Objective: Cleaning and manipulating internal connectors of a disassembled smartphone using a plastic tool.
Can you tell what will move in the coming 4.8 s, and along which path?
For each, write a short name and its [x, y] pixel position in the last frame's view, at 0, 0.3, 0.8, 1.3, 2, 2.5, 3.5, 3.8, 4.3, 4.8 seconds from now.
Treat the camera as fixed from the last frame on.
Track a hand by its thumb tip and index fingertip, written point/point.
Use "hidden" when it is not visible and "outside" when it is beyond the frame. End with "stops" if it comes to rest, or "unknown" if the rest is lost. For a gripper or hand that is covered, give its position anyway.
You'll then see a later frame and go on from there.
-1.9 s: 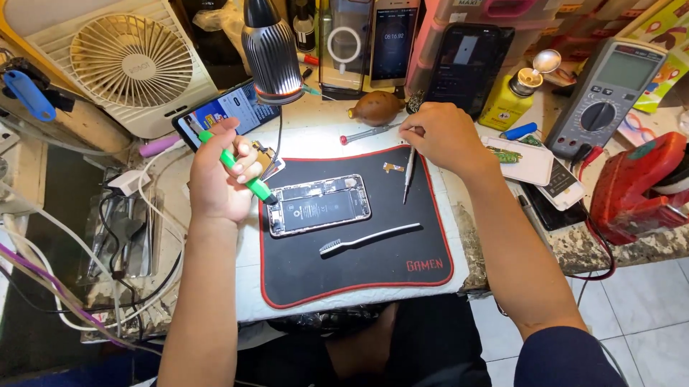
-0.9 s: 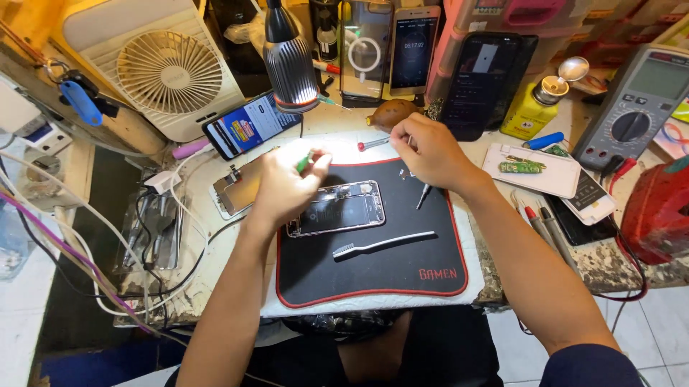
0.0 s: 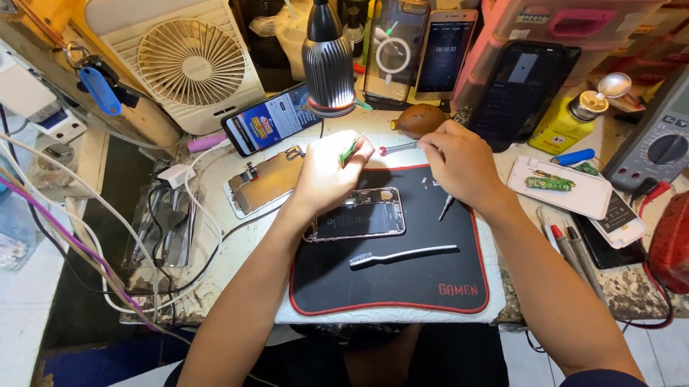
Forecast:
green utility knife: [346, 156] [346, 159] [344, 161] [340, 157] [329, 153] [336, 178] [348, 197] [355, 202] [352, 205] [353, 215]
left hand: [367, 148]/[370, 156] [349, 155]/[355, 147] [352, 157]/[357, 145] [347, 153]/[351, 142] [338, 150]/[336, 145] [380, 187]/[377, 192] [381, 220]/[380, 220] [387, 227]/[386, 227] [385, 238]/[390, 236] [378, 249]/[380, 252]
right hand: [429, 145]/[423, 148] [426, 137]/[418, 133] [426, 127]/[421, 147] [411, 137]/[412, 160] [378, 149]/[382, 166] [374, 180]/[398, 186] [382, 201]/[414, 218] [396, 183]/[424, 205] [395, 196]/[406, 212] [395, 222]/[412, 229]

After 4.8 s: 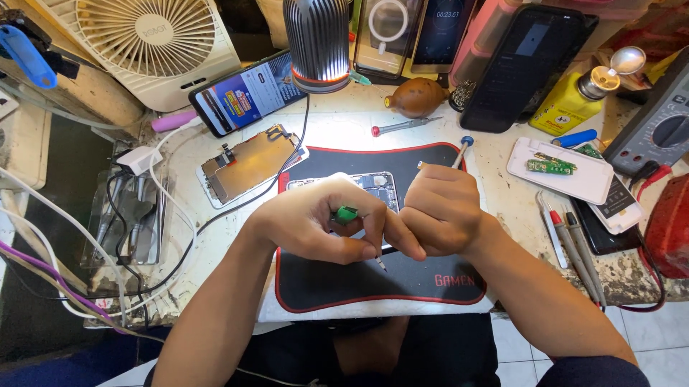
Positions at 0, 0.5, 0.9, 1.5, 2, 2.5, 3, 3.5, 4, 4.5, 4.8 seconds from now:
green utility knife: [346, 214] [315, 160] [314, 152] [321, 155] [330, 160] [331, 161] [334, 163] [291, 134] [309, 152] [322, 162] [324, 162]
left hand: [376, 254]/[378, 257] [359, 171]/[362, 185] [323, 166]/[318, 167] [371, 177]/[361, 120] [379, 183]/[386, 171] [382, 172]/[383, 174] [386, 169]/[385, 173] [341, 132]/[341, 100] [325, 155]/[329, 151] [312, 167]/[328, 166] [316, 167]/[323, 168]
right hand: [393, 219]/[410, 224] [373, 175]/[379, 146] [355, 156]/[351, 117] [351, 161]/[347, 148] [346, 168]/[381, 100] [356, 165]/[382, 99] [356, 165]/[380, 100] [361, 154]/[348, 113] [373, 141]/[365, 121] [385, 142]/[370, 117] [379, 148]/[366, 122]

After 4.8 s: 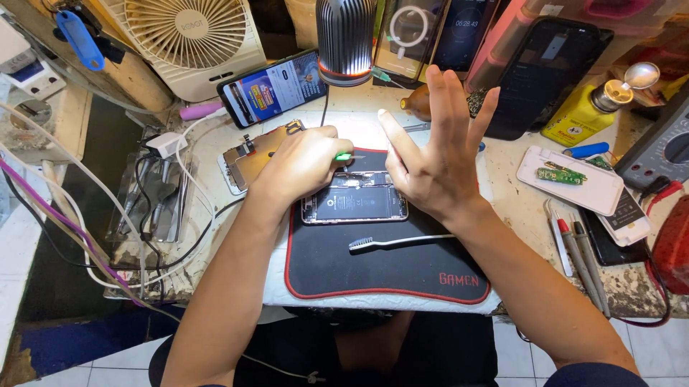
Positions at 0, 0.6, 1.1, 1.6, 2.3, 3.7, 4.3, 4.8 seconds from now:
green utility knife: [339, 157] [336, 157] [344, 159] [340, 142] [343, 138] [352, 142] [353, 140] [392, 147]
left hand: [331, 161]/[338, 163] [329, 163]/[339, 163] [342, 167]/[334, 156] [374, 144]/[379, 147] [372, 133]/[377, 143] [382, 131]/[376, 154] [377, 131]/[378, 154] [398, 156]/[413, 118]
right hand: [394, 145]/[383, 118] [407, 139]/[400, 106] [403, 139]/[401, 111] [389, 145]/[378, 156] [384, 148]/[381, 159] [390, 143]/[384, 155] [390, 141]/[383, 144] [409, 141]/[402, 148]

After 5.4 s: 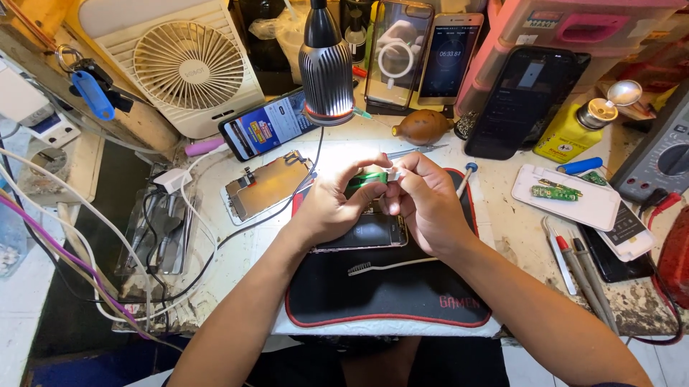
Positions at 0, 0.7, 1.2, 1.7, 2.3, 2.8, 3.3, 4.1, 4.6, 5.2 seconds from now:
left hand: [383, 190]/[387, 166] [380, 187]/[386, 167] [381, 193]/[386, 165] [378, 191]/[382, 172] [379, 193]/[385, 180] [379, 191]/[384, 178] [380, 191]/[385, 179] [379, 193]/[385, 182] [380, 191]/[386, 183] [384, 194]/[391, 185]

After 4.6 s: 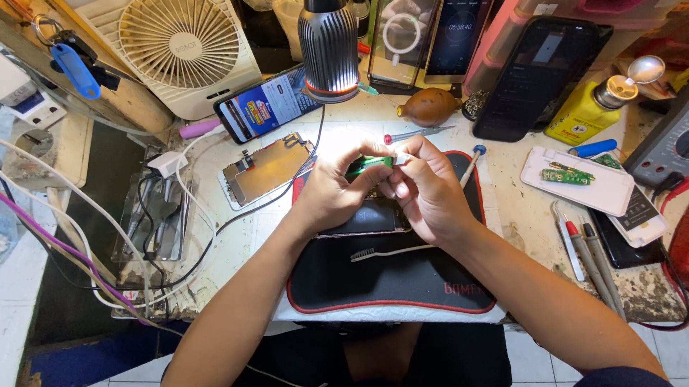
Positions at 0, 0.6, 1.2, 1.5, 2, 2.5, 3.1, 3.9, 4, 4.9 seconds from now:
left hand: [385, 176]/[391, 167] [390, 179]/[397, 169] [390, 181]/[395, 167] [390, 177]/[395, 165] [388, 175]/[393, 163] [390, 175]/[395, 164] [392, 174]/[397, 159] [387, 171]/[392, 153] stops

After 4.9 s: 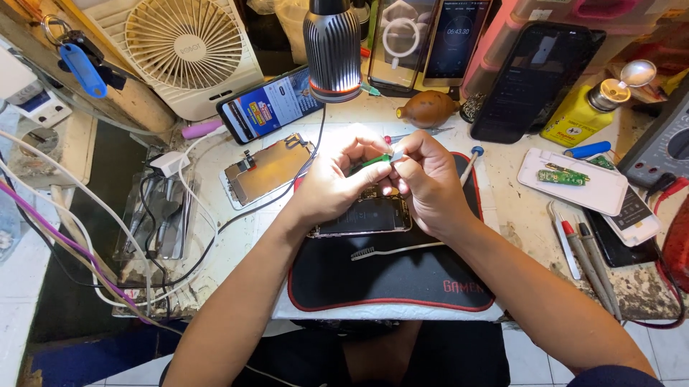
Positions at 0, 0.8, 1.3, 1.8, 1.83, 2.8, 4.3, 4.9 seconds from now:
green utility knife: [374, 161] [373, 160] [370, 159] [364, 164] [364, 164] [341, 161] [331, 172] [343, 165]
left hand: [390, 169]/[393, 149] [385, 165]/[392, 150] [388, 162]/[394, 150] [390, 161]/[390, 140] [389, 162]/[389, 139] [375, 153]/[377, 159] [341, 167]/[344, 168] [368, 161]/[373, 160]
right hand: [394, 163]/[396, 164] [395, 161]/[398, 163] [394, 159]/[397, 161] [393, 155]/[391, 157] [393, 153]/[390, 156] [386, 155]/[385, 166] [384, 155]/[378, 165] [383, 160]/[374, 157]

